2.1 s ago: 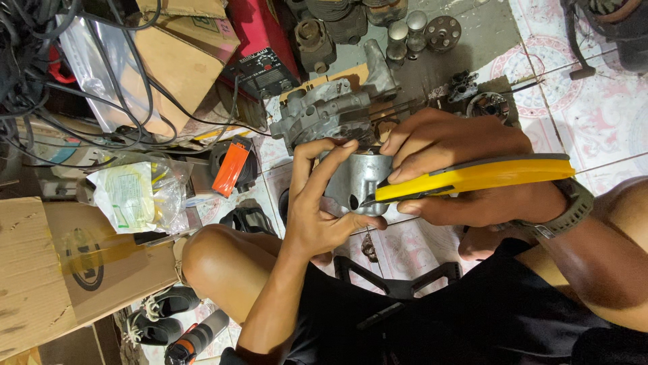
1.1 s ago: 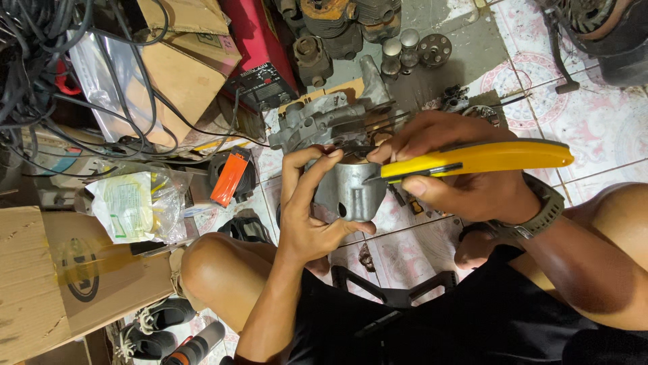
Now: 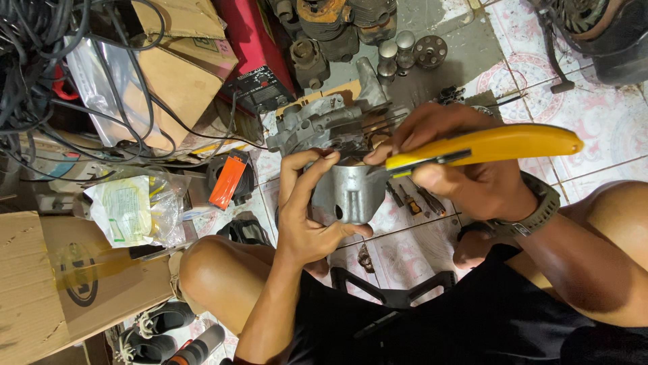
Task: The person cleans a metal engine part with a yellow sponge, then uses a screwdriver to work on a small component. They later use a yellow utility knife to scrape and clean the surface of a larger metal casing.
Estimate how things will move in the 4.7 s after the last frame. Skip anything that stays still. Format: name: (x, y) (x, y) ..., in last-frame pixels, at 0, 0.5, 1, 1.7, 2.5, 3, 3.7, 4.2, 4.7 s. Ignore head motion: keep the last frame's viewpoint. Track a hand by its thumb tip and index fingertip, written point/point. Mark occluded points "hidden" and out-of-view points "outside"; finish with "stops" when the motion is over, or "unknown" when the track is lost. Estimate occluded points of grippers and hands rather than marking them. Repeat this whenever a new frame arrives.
yellow utility knife: (474, 148) (468, 190) (448, 206) (414, 237) (422, 236) (419, 238) (418, 232) (420, 231) (429, 231)
gray metal casing with holes: (349, 194) (343, 186) (340, 183) (333, 183) stops
left hand: (368, 235)/(332, 156) (366, 225)/(326, 147) (374, 211)/(324, 150) (375, 206)/(309, 155) (375, 209)/(308, 159) (373, 204)/(309, 158) (375, 206)/(307, 158) (370, 204)/(306, 158) (366, 202)/(306, 158)
right hand: (417, 169)/(407, 147) (387, 191)/(387, 166) (374, 195)/(374, 169) (364, 214)/(379, 186) (368, 217)/(382, 185) (365, 215)/(382, 187) (362, 215)/(375, 184) (370, 216)/(378, 184) (369, 224)/(378, 191)

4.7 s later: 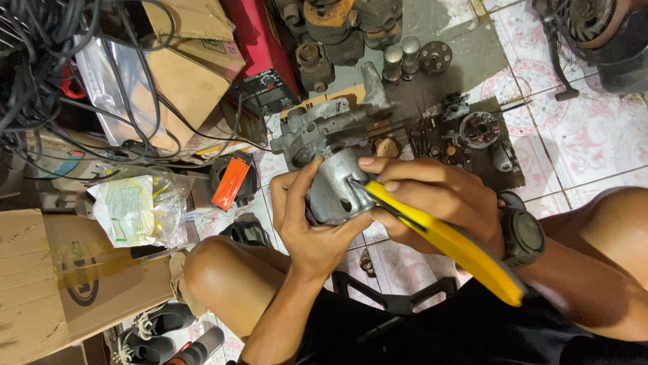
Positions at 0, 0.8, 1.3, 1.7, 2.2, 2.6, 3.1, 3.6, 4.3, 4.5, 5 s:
yellow utility knife: (439, 235) (457, 242) (441, 247) (449, 240) (451, 236) (487, 184) (469, 171) (461, 171) (435, 163) (431, 166) (419, 182)
gray metal casing with holes: (339, 188) (342, 195) (342, 191) (340, 191) (340, 189) (339, 186) (352, 192) (357, 199) (355, 208) stops
left hand: (374, 205)/(315, 160) (380, 221)/(320, 164) (383, 213)/(316, 164) (375, 207)/(315, 163) (376, 210)/(315, 163) (377, 213)/(313, 156) (356, 208)/(314, 149) (349, 202)/(323, 153) (299, 168)/(328, 163) (299, 167)/(327, 167) (307, 166)/(330, 172)
right hand: (378, 227)/(388, 194) (392, 227)/(402, 196) (379, 224)/(392, 195) (381, 227)/(398, 195) (385, 225)/(394, 193) (409, 188)/(406, 163) (407, 180)/(404, 156) (394, 186)/(392, 161) (379, 172)/(376, 150) (375, 181)/(364, 160) (364, 201)/(356, 179)

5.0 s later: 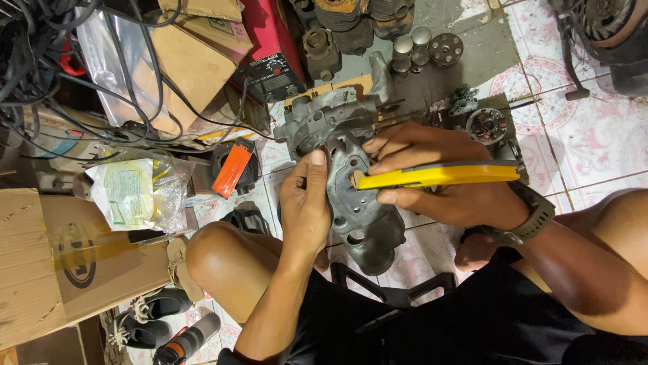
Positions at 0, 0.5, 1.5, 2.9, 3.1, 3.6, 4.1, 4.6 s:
right hand: (379, 193)/(371, 170) (383, 188)/(371, 163) (381, 206)/(371, 179) (378, 195)/(367, 172) (382, 190)/(370, 165) (384, 196)/(374, 175) (376, 208)/(366, 182) (387, 203)/(372, 193)

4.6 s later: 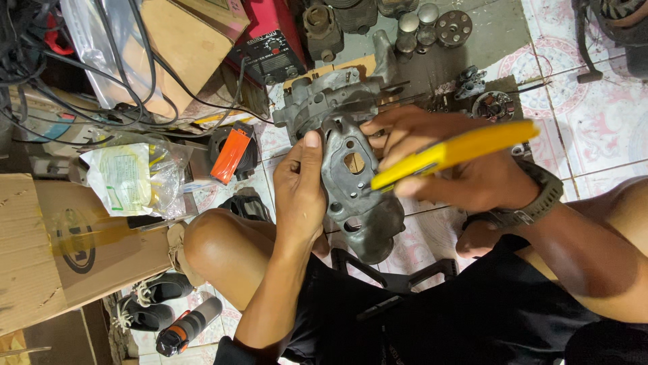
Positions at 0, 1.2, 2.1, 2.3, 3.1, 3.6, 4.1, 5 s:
yellow utility knife: (452, 152) (476, 140) (471, 147) (473, 146) (483, 125) (460, 127) (453, 136) (439, 157)
left hand: (311, 136)/(337, 141) (315, 138)/(337, 139) (318, 138)/(338, 142) (319, 139)/(338, 143) (318, 140)/(341, 145) (315, 135)/(331, 131) (312, 131)/(335, 131) (332, 140)/(337, 129)
right hand: (394, 191)/(378, 180) (410, 161)/(398, 131) (407, 161)/(392, 135) (407, 165)/(392, 135) (422, 153)/(400, 129) (400, 145)/(391, 124) (396, 160)/(380, 135) (380, 191)/(369, 167)

